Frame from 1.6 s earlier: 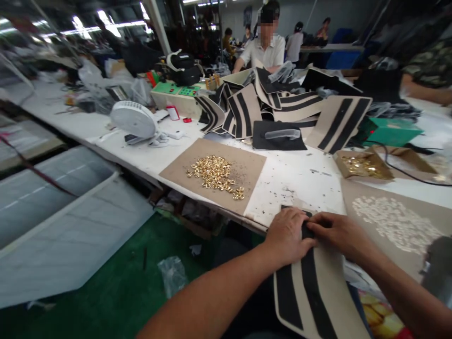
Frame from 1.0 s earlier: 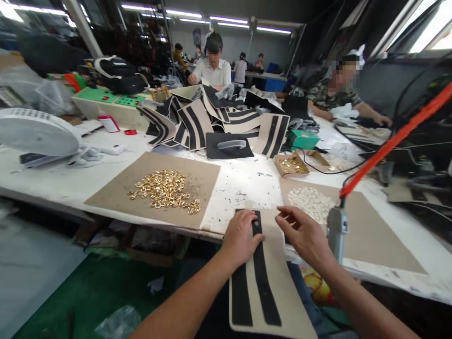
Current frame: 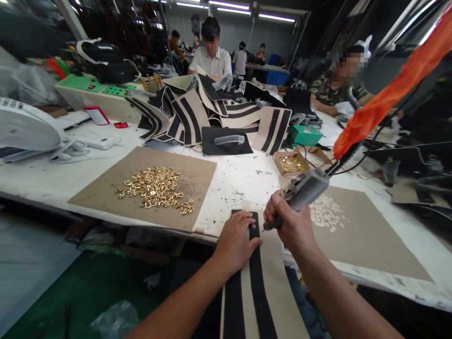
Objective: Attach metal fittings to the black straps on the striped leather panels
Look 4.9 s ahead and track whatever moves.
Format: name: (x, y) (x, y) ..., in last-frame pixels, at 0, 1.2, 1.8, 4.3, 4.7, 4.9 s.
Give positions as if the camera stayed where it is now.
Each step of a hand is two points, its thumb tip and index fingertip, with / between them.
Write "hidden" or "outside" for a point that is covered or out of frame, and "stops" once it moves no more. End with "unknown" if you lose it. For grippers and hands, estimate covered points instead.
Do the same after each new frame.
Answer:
beige and black striped leather panel with handle: (257, 292) (255, 270) (258, 283) hidden (223, 288) (227, 289)
grey electric screwdriver: (302, 193) (275, 196) (275, 198) (399, 279) stops
small gold metal fitting: hidden hidden hidden (186, 203) (249, 206) (257, 218)
right hand: (272, 197)/(276, 208) (247, 210)/(254, 212) (250, 206)/(257, 211) (191, 203)/(188, 204) (251, 207)/(249, 208) (260, 220)/(257, 220)

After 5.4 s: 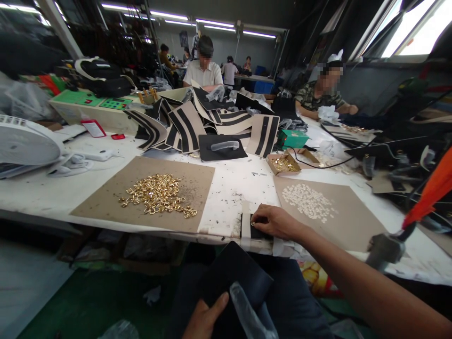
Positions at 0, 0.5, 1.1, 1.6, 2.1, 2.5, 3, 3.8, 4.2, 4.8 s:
beige and black striped leather panel with handle: (237, 287) (235, 286) (237, 287) (236, 287) (263, 288) (274, 323) (268, 273) (262, 258) (262, 257) (267, 253)
left hand: (224, 292)/(224, 280) (223, 291)/(223, 280) (225, 297)/(224, 281) (230, 286)/(224, 267) (272, 299)/(259, 261) (261, 271)/(245, 245) (257, 222)/(247, 212) (252, 217)/(246, 210) (249, 218)/(241, 196) (255, 223)/(256, 215)
right hand: (258, 224)/(253, 225) (256, 224)/(254, 223) (256, 224)/(253, 225) (271, 223)/(263, 214) (269, 281)/(248, 261) (285, 286)/(272, 276) (265, 216)/(265, 223) (262, 216)/(258, 212) (261, 217)/(257, 214) (282, 206)/(280, 198)

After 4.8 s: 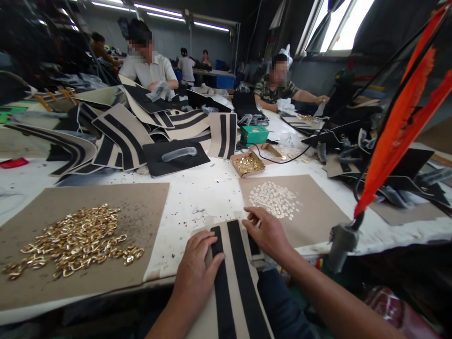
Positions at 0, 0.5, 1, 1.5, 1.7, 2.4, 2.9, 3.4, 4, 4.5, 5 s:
beige and black striped leather panel with handle: (233, 292) (227, 304) (231, 315) (231, 318) (230, 317) (227, 276) (227, 274) (227, 315) (225, 317) (221, 315) (225, 299)
grey electric screwdriver: (341, 247) (341, 247) (341, 247) (341, 247) (341, 247) (338, 245) (325, 233) (256, 200) (248, 205) (236, 215) (228, 229)
small round metal backing disc: hidden hidden (256, 207) (215, 249) (214, 249) (214, 252) (214, 252) (214, 252) (214, 252) hidden hidden
left hand: (218, 252)/(218, 241) (218, 256)/(218, 245) (219, 261)/(217, 248) (220, 262)/(216, 247) (219, 262)/(216, 247) (213, 258)/(216, 246) (212, 257)/(215, 246) (221, 260)/(220, 249) (222, 260)/(221, 247) (220, 258)/(220, 239) (220, 256)/(218, 231)
right hand: (247, 221)/(244, 211) (261, 209)/(259, 209) (260, 210)/(262, 212) (219, 251)/(217, 255) (220, 249)/(217, 254) (322, 257)/(323, 243) (319, 251)/(324, 256) (222, 221)/(226, 221) (208, 227)/(217, 232) (200, 243)/(209, 240) (200, 247)/(205, 245)

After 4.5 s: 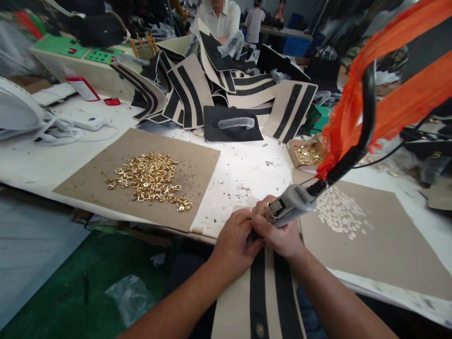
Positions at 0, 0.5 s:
beige and black striped leather panel with handle: (258, 294) (266, 283)
grey electric screwdriver: (290, 205) (282, 215)

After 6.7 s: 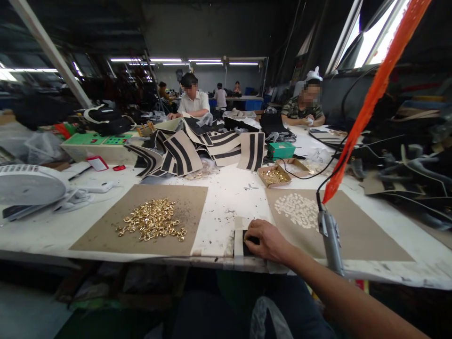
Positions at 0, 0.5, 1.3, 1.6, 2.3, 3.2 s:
beige and black striped leather panel with handle: hidden hidden (264, 326) (243, 309) (255, 297) (255, 291)
right hand: (250, 242)/(247, 245) (249, 241)/(247, 242) (249, 241)/(246, 241) (273, 238)/(256, 242) (259, 251)/(260, 254) (252, 234)/(256, 232)

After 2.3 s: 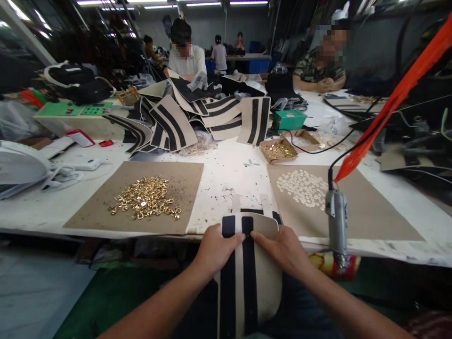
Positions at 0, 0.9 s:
left hand: (244, 236)/(244, 233) (239, 217)/(241, 215)
right hand: (255, 233)/(256, 234) (248, 214)/(254, 211)

